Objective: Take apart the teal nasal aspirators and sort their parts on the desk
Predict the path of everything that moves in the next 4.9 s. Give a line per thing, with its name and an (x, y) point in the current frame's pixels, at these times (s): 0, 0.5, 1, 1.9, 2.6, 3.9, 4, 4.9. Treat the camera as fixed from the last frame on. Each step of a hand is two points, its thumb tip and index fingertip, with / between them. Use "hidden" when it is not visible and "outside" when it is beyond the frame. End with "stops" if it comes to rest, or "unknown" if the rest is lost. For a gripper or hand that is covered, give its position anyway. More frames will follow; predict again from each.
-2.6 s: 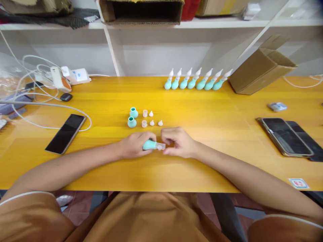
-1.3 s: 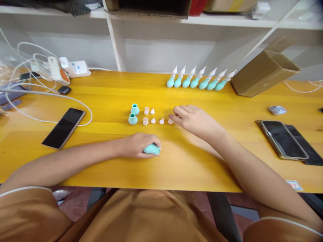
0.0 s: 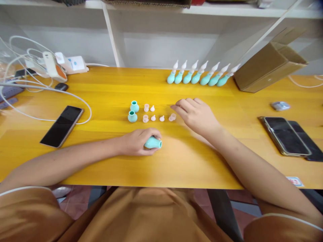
teal aspirator bulb: (153, 143) (157, 141) (182, 115) stops
teal aspirator bulb: (171, 78) (171, 78) (171, 78) (171, 78) (163, 82) (153, 137) stops
clear plastic collar: (174, 71) (174, 71) (174, 71) (174, 71) (172, 73) (163, 137) stops
white nozzle tip: (176, 65) (176, 65) (176, 65) (176, 65) (177, 69) (168, 137) stops
left hand: (156, 148)/(160, 139) (157, 150)/(157, 139) (152, 148)/(160, 146) (153, 147)/(159, 147) (149, 139)/(152, 134) (157, 141)/(158, 135) (157, 140)/(158, 135) (155, 138)/(158, 134)
right hand: (179, 111)/(172, 111) (162, 146)/(160, 139) (185, 115)/(178, 109) (187, 73)/(178, 69) (178, 67)/(169, 68) (157, 144)/(159, 139) (157, 145)/(159, 138) (157, 148)/(158, 139)

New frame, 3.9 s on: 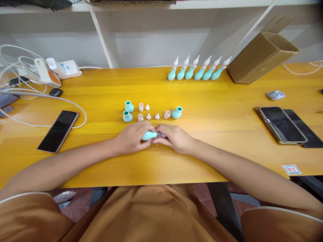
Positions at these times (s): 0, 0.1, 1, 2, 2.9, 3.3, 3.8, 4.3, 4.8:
right hand: (153, 143)/(155, 137) (152, 143)/(155, 137) (153, 147)/(154, 137) (150, 142)/(154, 136) (150, 147)/(156, 138) (147, 147)/(157, 136) (155, 143)/(154, 138) (150, 141)/(156, 136) (153, 144)/(153, 137)

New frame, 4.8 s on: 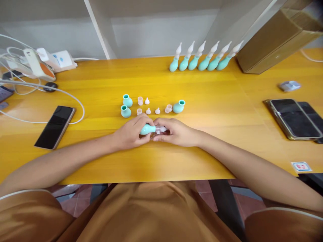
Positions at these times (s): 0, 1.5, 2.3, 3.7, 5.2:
teal aspirator bulb: (147, 129) (142, 128) (139, 133) (141, 136) (141, 134)
clear plastic collar: (158, 129) (157, 128) (151, 139) stops
white nozzle tip: (163, 128) (168, 124) (152, 132) (154, 134) (152, 131)
left hand: (149, 132)/(153, 127) (152, 134)/(146, 127) (154, 140)/(152, 129) (156, 140)/(152, 135) (156, 138)/(150, 132)
right hand: (152, 141)/(153, 133) (168, 108)/(155, 119) (152, 137)/(155, 127) (155, 128)/(157, 135) (165, 121)/(166, 129)

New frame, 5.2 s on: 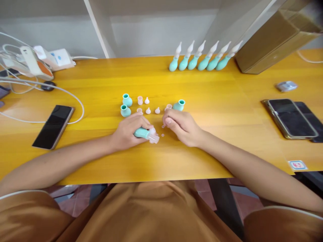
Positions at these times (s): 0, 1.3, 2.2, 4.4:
teal aspirator bulb: (141, 133) (144, 139) (143, 134) (147, 149)
clear plastic collar: (153, 138) (156, 144) (156, 137) (165, 96)
white nozzle tip: (152, 130) (160, 118) (154, 99) (154, 99)
left hand: (156, 137)/(150, 132) (153, 140)/(151, 137) (151, 132)/(146, 132) (150, 147)/(151, 148)
right hand: (165, 120)/(166, 128) (161, 121)/(158, 121) (153, 83)/(163, 89) (154, 96)/(168, 93)

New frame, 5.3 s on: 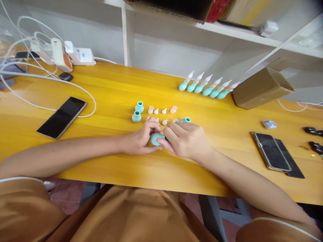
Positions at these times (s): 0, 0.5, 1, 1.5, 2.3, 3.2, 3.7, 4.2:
teal aspirator bulb: (157, 139) (186, 110) stops
teal aspirator bulb: (183, 85) (183, 85) (183, 85) (183, 85) (183, 85) (179, 138) (154, 137) (154, 139)
clear plastic collar: (188, 80) (188, 80) (188, 80) (188, 80) (188, 80) (185, 120) (163, 131) (163, 140)
white nozzle tip: (191, 75) (191, 75) (191, 75) (191, 75) (191, 75) (188, 113) (168, 126) (169, 140)
left hand: (162, 149)/(161, 134) (159, 148)/(165, 139) (158, 148)/(165, 139) (158, 148)/(166, 142) (157, 148)/(166, 142) (156, 148)/(159, 127) (152, 143)/(162, 131) (160, 144)/(161, 138)
right hand: (155, 138)/(165, 138) (186, 102)/(193, 110) (183, 105)/(189, 112) unknown

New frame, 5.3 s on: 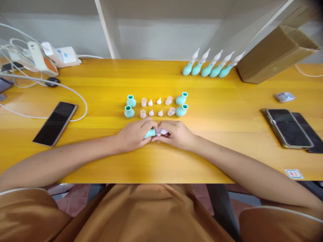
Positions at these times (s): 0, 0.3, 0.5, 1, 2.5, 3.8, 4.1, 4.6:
teal aspirator bulb: (150, 134) (149, 132) (148, 134) (145, 137) (145, 129) stops
white nozzle tip: (164, 132) (162, 129) (162, 132) (162, 140) (157, 131) stops
left hand: (153, 135)/(155, 131) (151, 134)/(154, 130) (153, 136)/(156, 131) (158, 144)/(158, 134) (156, 131)/(156, 128) stops
right hand: (152, 141)/(159, 136) (159, 132)/(161, 135) (166, 129)/(168, 138) (165, 125)/(156, 140) (158, 134)/(162, 129) (164, 140)/(161, 142) (157, 141)/(160, 139) (160, 136)/(163, 137)

